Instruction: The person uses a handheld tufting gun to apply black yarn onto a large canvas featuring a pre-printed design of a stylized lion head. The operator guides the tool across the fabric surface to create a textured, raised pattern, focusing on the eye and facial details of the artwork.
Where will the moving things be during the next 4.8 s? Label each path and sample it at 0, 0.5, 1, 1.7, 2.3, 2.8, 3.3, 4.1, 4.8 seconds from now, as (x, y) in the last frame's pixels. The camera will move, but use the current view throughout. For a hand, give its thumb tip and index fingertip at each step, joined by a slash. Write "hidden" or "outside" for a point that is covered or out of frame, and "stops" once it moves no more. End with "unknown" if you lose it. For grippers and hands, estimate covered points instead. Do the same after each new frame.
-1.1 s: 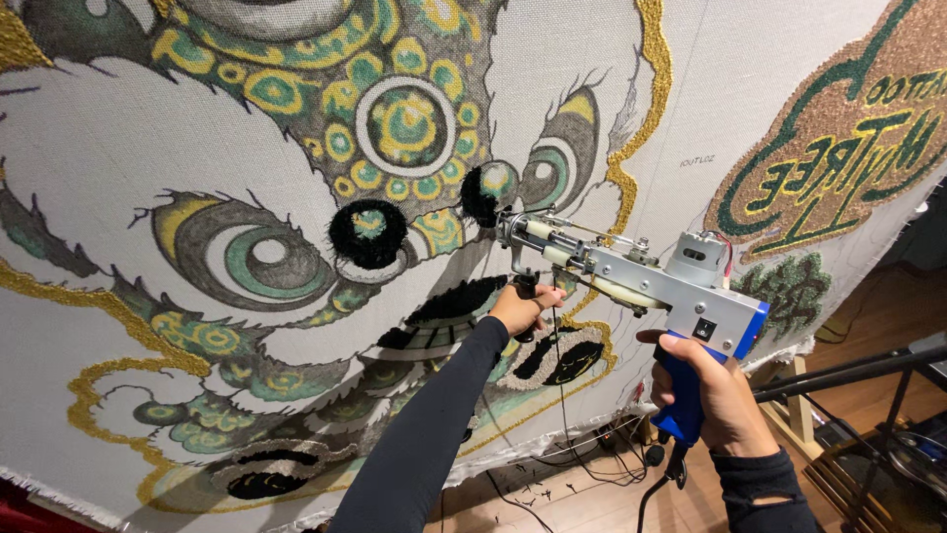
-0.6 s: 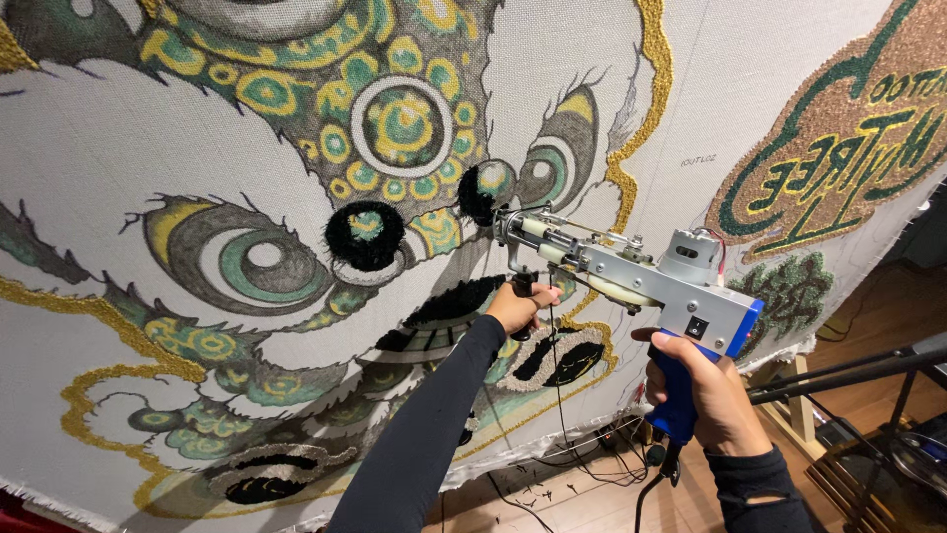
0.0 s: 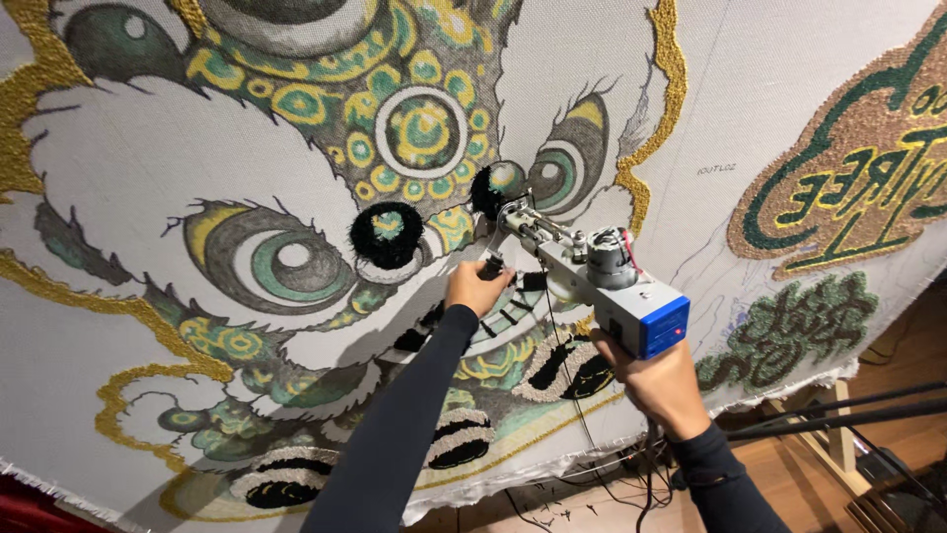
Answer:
blue and silver tufting gun: (604, 284) (605, 280) (606, 279) (613, 271) (673, 292) (709, 314) (722, 308) (679, 307) (669, 296)
black yarn strand: (556, 341) (570, 350) (565, 345) (558, 338) (584, 340) (592, 361) (610, 339) (580, 371) (574, 360)
left hand: (514, 271)/(498, 275) (500, 255)/(482, 259) (500, 252)/(484, 259) (502, 249)/(487, 257) (578, 277)/(568, 260) (602, 288)/(591, 272) (611, 290)/(609, 295) (582, 305)/(583, 308) (578, 302)/(577, 304)
right hand: (600, 339)/(611, 324) (596, 328)/(599, 336) (596, 328)/(599, 338) (601, 322)/(606, 334) (683, 347)/(675, 355) (728, 377)/(703, 376) (736, 371)/(728, 384) (688, 359)/(664, 357) (675, 348)/(673, 358)

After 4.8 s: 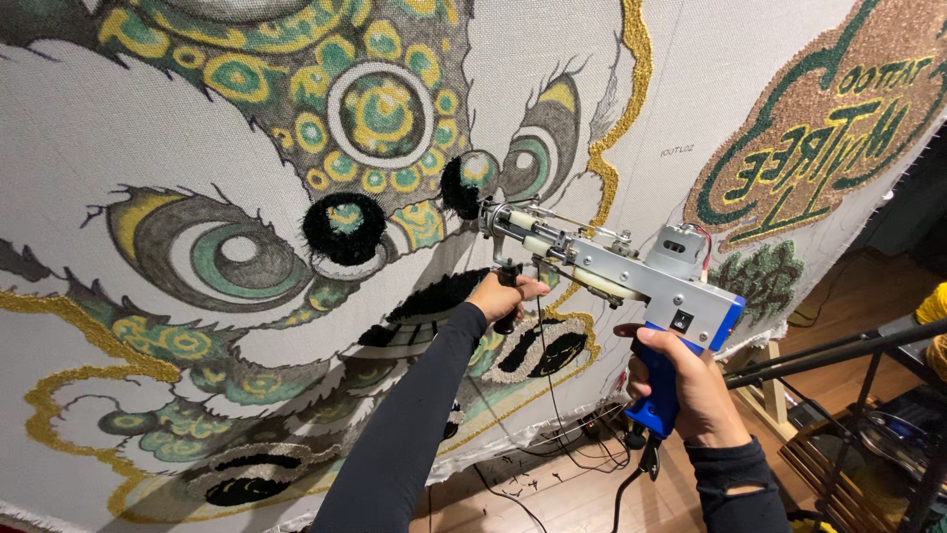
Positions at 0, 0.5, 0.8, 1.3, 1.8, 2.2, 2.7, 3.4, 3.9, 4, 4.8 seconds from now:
blue and silver tufting gun: (636, 278) (596, 261) (552, 260) (574, 267) (573, 261) (574, 257) (577, 254) (634, 256) (720, 267) (726, 268) (582, 260)
black yarn strand: (543, 348) (536, 329) (533, 330) (531, 326) hidden hidden hidden hidden (594, 323) (600, 328) (597, 344)
left hand: (545, 288)/(543, 290) (500, 267)/(491, 276) (453, 266)/(432, 269) (430, 251)/(420, 249) (430, 244)/(418, 247) (431, 242)/(421, 241) (431, 242)/(422, 239) (531, 263)/(519, 253) (586, 267)/(595, 265) (590, 274)/(600, 272) (489, 277)/(500, 279)
right hand: (645, 333)/(644, 343) (589, 319)/(596, 316) (558, 323)/(572, 297) (560, 322)/(565, 328) (559, 316)/(563, 322) (562, 315)/(565, 324) (563, 312)/(568, 324) (643, 319)/(627, 319) (760, 334)/(719, 332) (828, 342)/(739, 324) (847, 480)/(866, 481)

